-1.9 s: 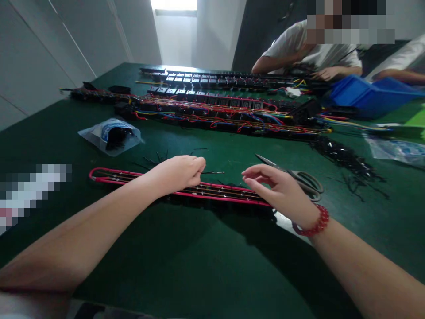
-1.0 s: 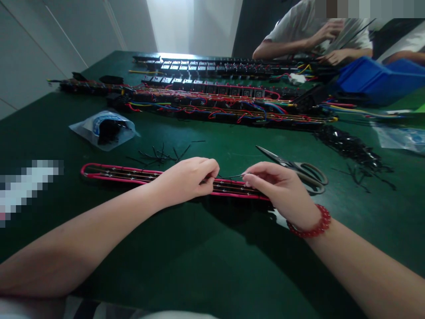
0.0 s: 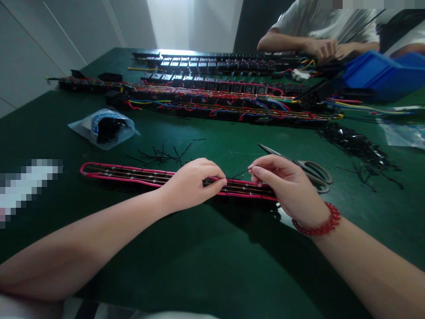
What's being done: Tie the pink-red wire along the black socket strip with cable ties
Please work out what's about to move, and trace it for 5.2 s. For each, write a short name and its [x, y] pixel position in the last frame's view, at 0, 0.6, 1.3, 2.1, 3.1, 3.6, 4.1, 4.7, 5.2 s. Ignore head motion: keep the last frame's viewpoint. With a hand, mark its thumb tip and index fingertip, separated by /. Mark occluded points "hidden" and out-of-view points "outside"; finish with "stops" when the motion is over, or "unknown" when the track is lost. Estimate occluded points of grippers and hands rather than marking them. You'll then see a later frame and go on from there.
black cable tie: [238, 175] [236, 176] [244, 177] [234, 182] [232, 194] stops
left hand: [225, 181]/[224, 185] [223, 181]/[220, 186] [225, 196]/[227, 183] [227, 194]/[226, 184] [228, 197]/[223, 186] [235, 199]/[223, 186] [236, 197]/[223, 186] stops
right hand: [250, 168]/[249, 169] [247, 173]/[247, 170] [250, 165]/[257, 164] [236, 178]/[236, 178] [235, 185]/[234, 185] [235, 188]/[235, 187] [235, 190]/[233, 188] stops

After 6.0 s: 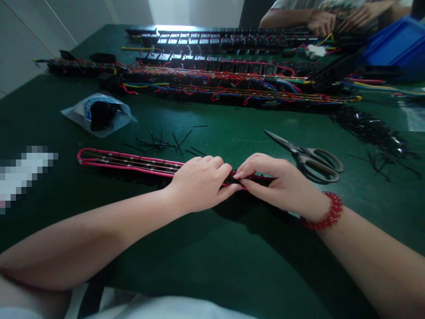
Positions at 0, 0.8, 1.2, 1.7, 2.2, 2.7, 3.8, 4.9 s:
left hand: [239, 184]/[226, 174] [238, 184]/[226, 173] [237, 185]/[226, 173] [237, 185]/[226, 173] [236, 185]/[226, 173] [236, 185]/[226, 172] [235, 185]/[227, 173] [239, 188]/[237, 189]
right hand: [241, 181]/[238, 181] [239, 180]/[237, 179] [238, 178]/[239, 178] [239, 180]/[239, 180] [239, 185]/[239, 182] [237, 185]/[236, 185] [237, 183]/[234, 183] [238, 188]/[236, 188]

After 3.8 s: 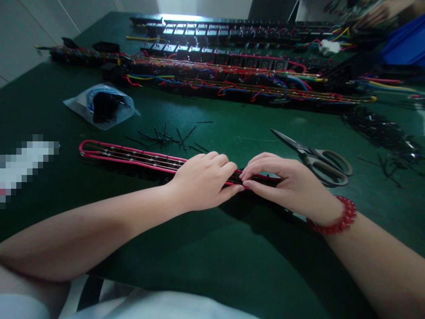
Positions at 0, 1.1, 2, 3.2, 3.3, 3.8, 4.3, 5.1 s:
left hand: [242, 185]/[233, 172] [247, 189]/[245, 189] [253, 211]/[245, 207] [244, 191]/[242, 192] [244, 191]/[242, 193] [245, 200]/[242, 198] [243, 202]/[243, 200] [241, 206]/[239, 202]
right hand: [245, 183]/[242, 183] [246, 189]/[244, 188] [245, 187]/[242, 184] [246, 190]/[247, 188] [245, 189]/[245, 187] [246, 188]/[244, 183] [248, 188]/[240, 175] [248, 188]/[244, 184]

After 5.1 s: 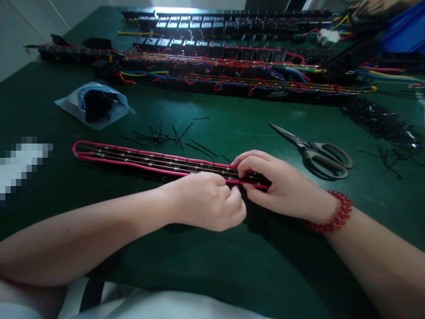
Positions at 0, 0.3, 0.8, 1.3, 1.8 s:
left hand: [238, 204]/[236, 199] [237, 208]/[236, 203] [235, 199]/[235, 200] [238, 206]/[233, 205] [236, 183]/[235, 179]
right hand: [245, 185]/[241, 181] [244, 185]/[241, 182] [245, 186]/[240, 181] [261, 170]/[246, 160] [266, 161]/[254, 155]

